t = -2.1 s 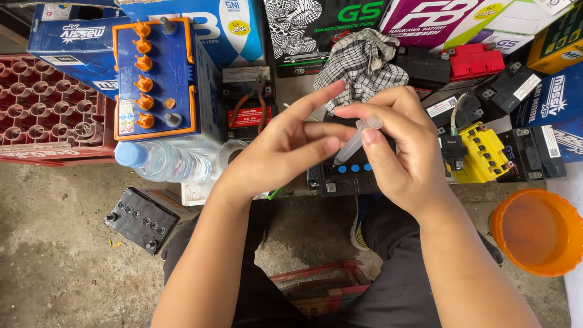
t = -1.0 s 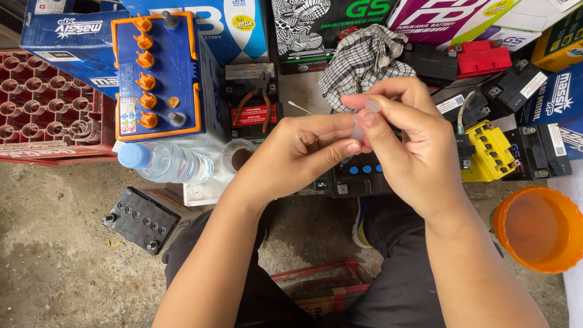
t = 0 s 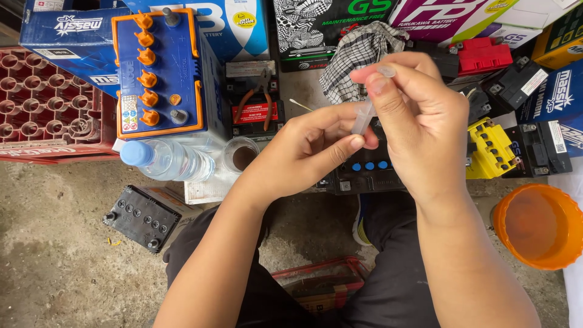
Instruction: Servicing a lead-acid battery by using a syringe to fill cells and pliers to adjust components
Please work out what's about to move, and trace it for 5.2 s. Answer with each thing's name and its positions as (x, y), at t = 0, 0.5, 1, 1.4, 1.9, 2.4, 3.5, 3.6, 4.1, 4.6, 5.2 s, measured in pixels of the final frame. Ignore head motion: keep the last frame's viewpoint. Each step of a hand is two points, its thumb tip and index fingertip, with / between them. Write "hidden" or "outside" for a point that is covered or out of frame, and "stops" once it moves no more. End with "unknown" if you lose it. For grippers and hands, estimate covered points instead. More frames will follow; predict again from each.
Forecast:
clear plastic syringe with needle: (363, 118) (363, 118) (356, 116) (358, 119) (363, 127) (357, 124) (371, 112) (370, 111) (374, 113) (388, 115) (391, 170)
left hand: (357, 145)/(375, 114) (357, 137)/(380, 116) (358, 134)/(380, 113) (357, 138)/(378, 116) (359, 141)/(381, 118) (357, 144)/(366, 145) (363, 144)/(379, 129) (363, 145)/(377, 134) (365, 142)/(385, 125) (371, 152)/(392, 122) (379, 197)/(404, 179)
right hand: (376, 77)/(357, 74) (372, 89)/(369, 68) (372, 102)/(359, 90) (367, 111)/(356, 93) (371, 110)/(354, 96) (365, 104)/(347, 105) (397, 47)/(381, 52) (395, 49)/(380, 49) (402, 66)/(422, 12) (407, 93)/(450, 23) (428, 132)/(421, 121)

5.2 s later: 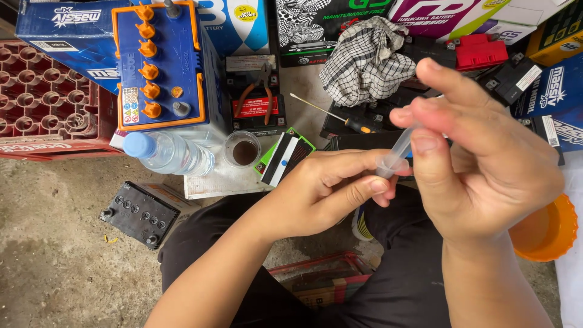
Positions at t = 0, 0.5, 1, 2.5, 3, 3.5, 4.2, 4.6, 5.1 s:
clear plastic syringe with needle: (393, 159) (390, 159) (395, 120) (372, 113) (370, 118) (363, 128) (369, 122) (366, 119) (371, 114)
left hand: (381, 185)/(406, 168) (383, 178)/(407, 156) (388, 145)/(412, 123) (372, 128)/(391, 114) (370, 137)/(384, 115) (361, 112)/(383, 98) (364, 134)/(386, 122) (367, 137)/(376, 127) (369, 136)/(381, 123)
right hand: (429, 120)/(422, 111) (423, 150)/(403, 137) (405, 116)/(397, 95) (376, 101)/(364, 85) (376, 106)/(361, 93) (374, 110)/(364, 94) (377, 107)/(363, 99) (373, 106)/(361, 99) (383, 86)/(377, 75)

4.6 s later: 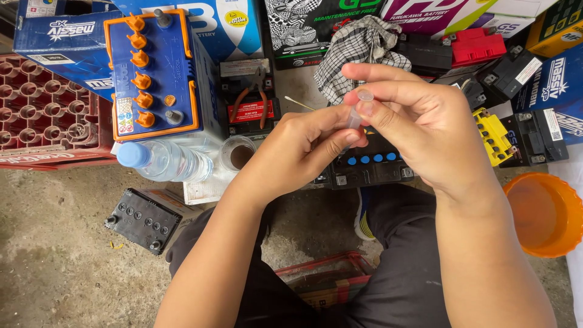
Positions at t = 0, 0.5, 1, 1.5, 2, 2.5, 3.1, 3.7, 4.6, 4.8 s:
clear plastic syringe with needle: (354, 119) (359, 114) (363, 109) (362, 106) (392, 109) (384, 153) (381, 145) (361, 130) (378, 134) (393, 129)
left hand: (355, 137)/(365, 127) (358, 137)/(370, 122) (357, 139)/(371, 126) (354, 137)/(375, 123) (371, 150)/(408, 120) (373, 176)/(406, 160) (369, 165)/(397, 156) (349, 151)/(374, 124) (281, 170)/(290, 169) (283, 169)/(294, 163)
right hand: (360, 105)/(348, 99) (369, 85)/(364, 74) (382, 59)/(379, 46) (384, 49)/(376, 40) (432, 60)/outside (437, 74)/(394, 61) (404, 138)/(370, 107) (349, 139)/(343, 98) (384, 99)/(378, 75) (409, 87)/(400, 65)

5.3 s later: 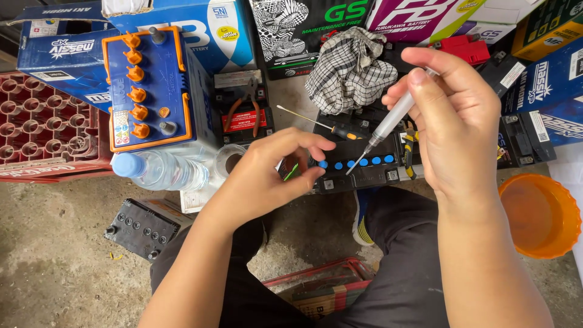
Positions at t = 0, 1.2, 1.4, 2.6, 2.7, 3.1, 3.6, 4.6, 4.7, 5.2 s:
clear plastic syringe with needle: (390, 121) (385, 130) (386, 131) (390, 131) (390, 131) (389, 131) (388, 136) (384, 143) stops
left hand: (319, 172)/(331, 151) (322, 170)/(340, 157) (318, 168)/(338, 150) (326, 166)/(345, 129) (328, 168)/(344, 127) (327, 169)/(346, 127) (326, 165)/(343, 125) (319, 168)/(346, 165) (318, 171)/(346, 169) (321, 173)/(337, 170)
right hand: (416, 73)/(406, 55) (394, 87)/(382, 67) (394, 87)/(382, 67) (398, 87)/(387, 67) (399, 88)/(388, 67) (397, 88)/(385, 69) (390, 95)/(376, 76) (379, 105)/(362, 89) stops

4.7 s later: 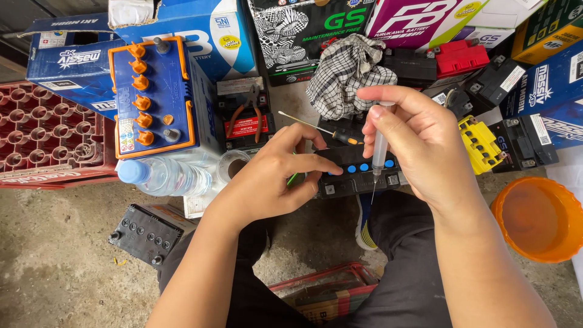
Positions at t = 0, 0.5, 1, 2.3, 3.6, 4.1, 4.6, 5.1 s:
clear plastic syringe with needle: (380, 148) (380, 148) (379, 149) (393, 136) (322, 97) (320, 96) (311, 96) (324, 113)
yellow and black handled pliers: (408, 164) (408, 164) (408, 164) (408, 164) (407, 151) (405, 145) (407, 152) (376, 183)
left hand: (316, 177)/(343, 174) (318, 178)/(334, 175) (320, 181)/(333, 174) (308, 139)/(322, 127) (330, 103)/(338, 89) (327, 102)/(333, 88) (320, 103)/(326, 88) (331, 123)/(341, 110)
right hand: (374, 110)/(358, 95) (375, 110)/(359, 95) (375, 112)/(359, 96) (401, 89)/(398, 80) (421, 148)/(425, 135) (420, 145)/(419, 135) (419, 148)/(407, 132) (392, 171)/(377, 165)

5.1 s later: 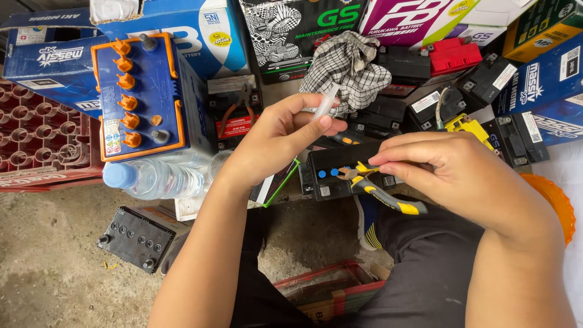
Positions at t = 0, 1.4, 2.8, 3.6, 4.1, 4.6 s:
clear plastic syringe with needle: (321, 112) (327, 126) stops
left hand: (328, 123)/(338, 108) (332, 136)/(343, 127) stops
right hand: (389, 170)/(374, 164) (383, 166)/(368, 161) (366, 176)/(358, 163) (375, 235)/(360, 165) (379, 210)/(357, 165) (384, 210)/(356, 163)

